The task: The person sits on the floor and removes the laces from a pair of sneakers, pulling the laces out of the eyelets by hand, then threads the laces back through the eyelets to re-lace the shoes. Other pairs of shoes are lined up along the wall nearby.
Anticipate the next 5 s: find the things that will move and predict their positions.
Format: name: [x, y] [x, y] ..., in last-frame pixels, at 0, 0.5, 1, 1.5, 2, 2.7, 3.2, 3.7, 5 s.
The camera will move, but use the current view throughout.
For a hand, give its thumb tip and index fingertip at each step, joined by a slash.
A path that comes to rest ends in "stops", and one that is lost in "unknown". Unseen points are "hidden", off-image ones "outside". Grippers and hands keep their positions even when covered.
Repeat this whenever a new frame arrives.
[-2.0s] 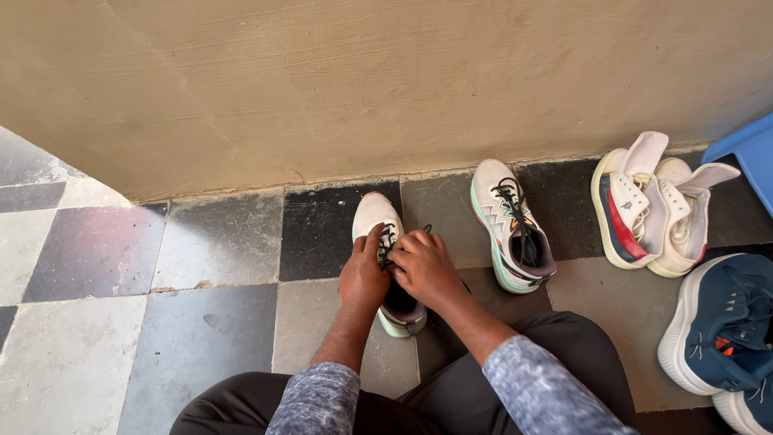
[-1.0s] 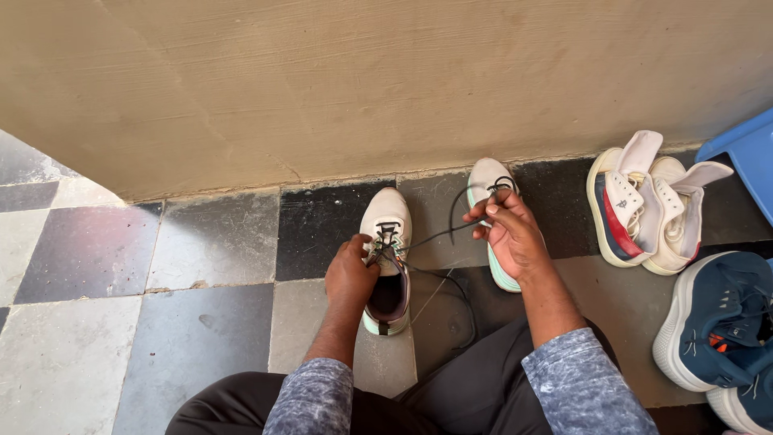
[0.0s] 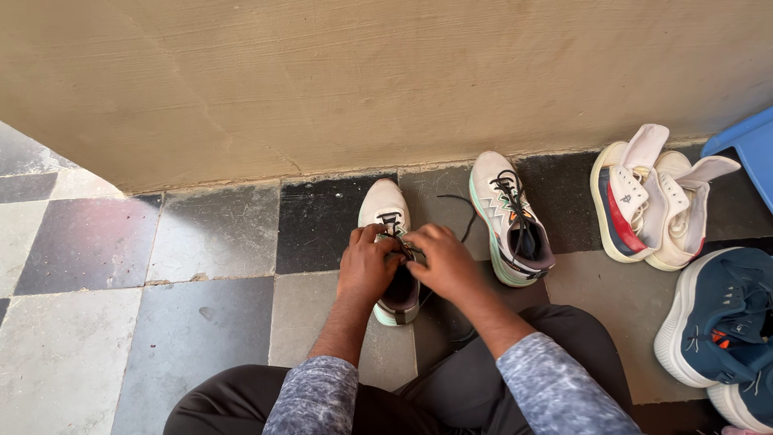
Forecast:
black shoelace: [396, 242] [393, 235] [398, 244] [390, 234] [399, 237] [389, 227] [407, 232] [401, 231] [397, 228]
left hand: [399, 259]/[395, 246] [375, 240]/[375, 238] [394, 255]/[398, 231] [365, 232]/[361, 228] [393, 244]/[391, 232] [311, 218]/[311, 218] [391, 241]/[391, 240] [393, 283]/[406, 280] [383, 260]/[393, 230]
right hand: [409, 263]/[407, 239] [414, 257]/[406, 240] [404, 266]/[401, 240] [405, 263]/[400, 237] [405, 263]/[397, 232] [416, 256]/[415, 234] [403, 263]/[404, 216] [425, 236]/[425, 228] [416, 240]/[412, 227]

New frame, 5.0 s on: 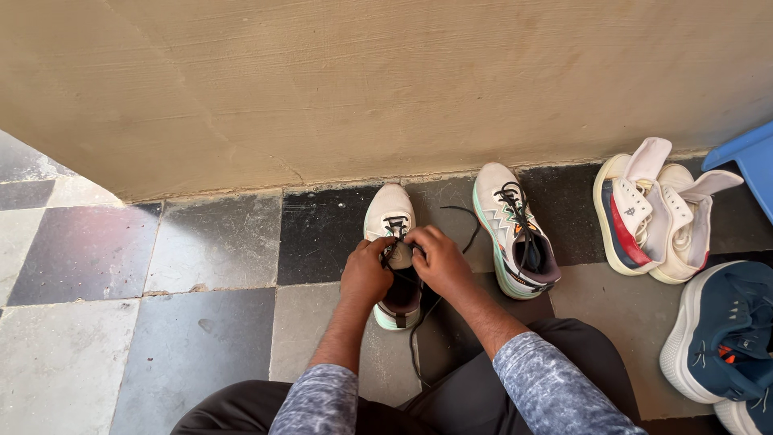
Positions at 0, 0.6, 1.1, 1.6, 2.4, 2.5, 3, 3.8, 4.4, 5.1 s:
white sneaker with mint-green sole: [394, 256] [397, 253] [398, 253] [391, 254] [393, 277] [392, 277] [399, 278] [400, 278] [406, 282] [396, 275]
black shoelace: [395, 239] [398, 238] [398, 235] [393, 236] [389, 252] [388, 253] [401, 256] stops
left hand: [381, 272]/[391, 241] [405, 253]/[400, 249] [396, 246]/[394, 248] [355, 230]/[352, 223] [401, 286]/[380, 246] [396, 282]/[381, 245] [390, 278]/[375, 240] [390, 281]/[372, 239] [396, 286]/[375, 232] [390, 280]/[360, 225]
right hand: [415, 251]/[410, 238] [416, 250]/[422, 235] [415, 251]/[420, 235] [412, 252]/[416, 237] [398, 265]/[394, 256] [399, 269]/[397, 263] [417, 247]/[413, 249] [419, 252]/[420, 252] [411, 270]/[402, 258] [435, 249]/[427, 226]

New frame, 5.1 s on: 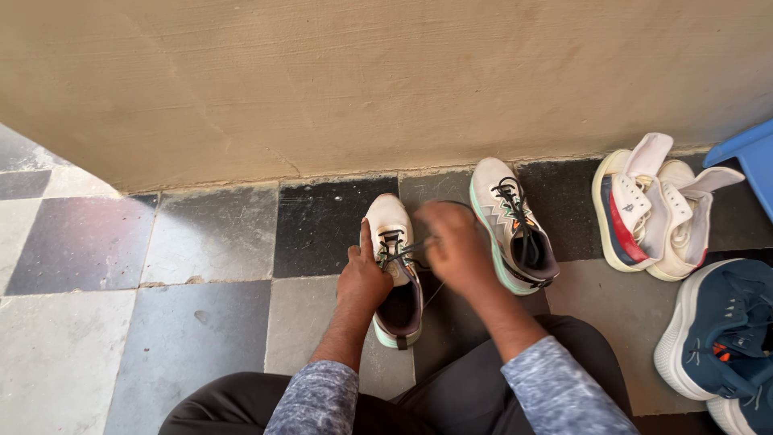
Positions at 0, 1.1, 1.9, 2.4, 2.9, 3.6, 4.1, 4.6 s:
white sneaker with mint-green sole: [395, 269] [391, 245] [381, 239] [389, 264] [389, 264] [388, 266] [393, 264] [395, 264]
black shoelace: [396, 253] [469, 255] [424, 325] [406, 255] [394, 251] [398, 248] [387, 240] [402, 245]
left hand: [389, 274]/[360, 219] [440, 264]/[438, 224] [437, 265]/[433, 247] [378, 243]/[379, 237] [387, 260]/[386, 253] [388, 256]/[392, 238] [332, 233]/[328, 233] [404, 258]/[405, 252]
right hand: [434, 244]/[426, 220] [417, 321]/[411, 314] [401, 275]/[397, 234] [496, 213]/[496, 191] [400, 270]/[405, 255] [410, 260]/[416, 260] [419, 252]/[428, 259] [415, 264]/[424, 261]

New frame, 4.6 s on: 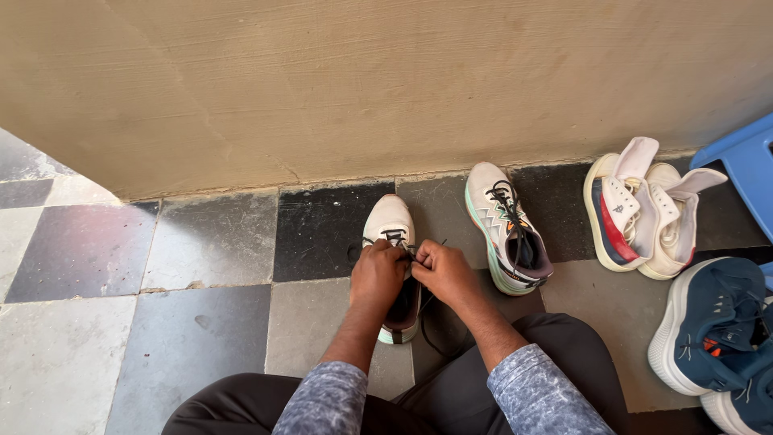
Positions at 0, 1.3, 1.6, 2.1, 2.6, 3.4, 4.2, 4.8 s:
black shoelace: [400, 248] [412, 237] [406, 240] [391, 240] [392, 239] [405, 244] stops
left hand: [402, 261]/[403, 255] [428, 323]/[410, 319] [423, 328]/[391, 330] [365, 246]/[360, 250] [394, 253]/[372, 232] [387, 260]/[385, 228] [385, 252]/[380, 241] [385, 250]/[384, 240]
right hand: [413, 266]/[421, 263] [428, 247]/[427, 242] [427, 248]/[427, 247] [414, 263]/[427, 246] [421, 264]/[427, 239] [419, 272]/[426, 249] [417, 257]/[410, 242] [409, 249]/[411, 248]

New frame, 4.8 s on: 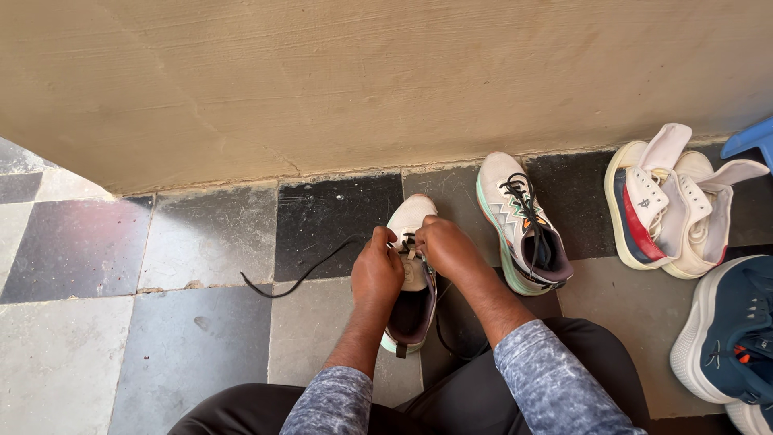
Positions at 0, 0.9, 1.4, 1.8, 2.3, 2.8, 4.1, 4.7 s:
black shoelace: [407, 244] [407, 242] [420, 245] [411, 245] [425, 246] [424, 246] [442, 237] [429, 236]
left hand: [391, 250]/[390, 240] [399, 252]/[389, 242] [398, 251]/[391, 256] [401, 252]/[391, 256] [395, 250]/[388, 254] [391, 251]/[384, 255] [390, 246]/[381, 250] [391, 241]/[388, 233]
right hand: [417, 248]/[419, 247] [423, 241]/[420, 240] [450, 237]/[452, 229] [428, 245]/[426, 246] [462, 229]/[468, 213] [461, 231]/[459, 230] [554, 212]/[552, 208] [421, 274]/[427, 241]

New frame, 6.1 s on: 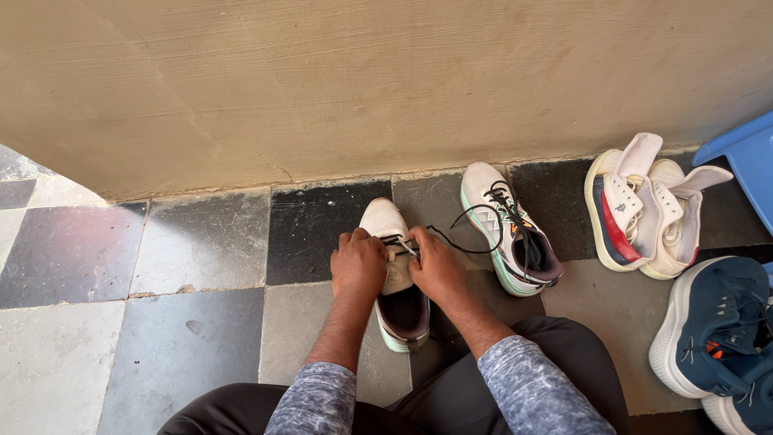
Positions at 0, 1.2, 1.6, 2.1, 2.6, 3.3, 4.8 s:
white sneaker with mint-green sole: [395, 274] [399, 265] [393, 271] [393, 270] [404, 258] [395, 268] [395, 273]
black shoelace: [399, 242] [393, 234] [392, 239] [386, 239] [401, 227] [366, 242] [386, 236]
left hand: [382, 255]/[380, 259] [323, 230]/[321, 228] [371, 236]/[372, 223] [351, 234]/[350, 236] [286, 206]/[291, 204] [231, 183]/[240, 200] [387, 252]/[378, 241]
right hand: [412, 259]/[413, 235] [419, 256]/[427, 225] [409, 259]/[421, 227] [414, 262]/[423, 224] [422, 252]/[434, 213] [414, 256]/[427, 208] [393, 229]/[393, 225]

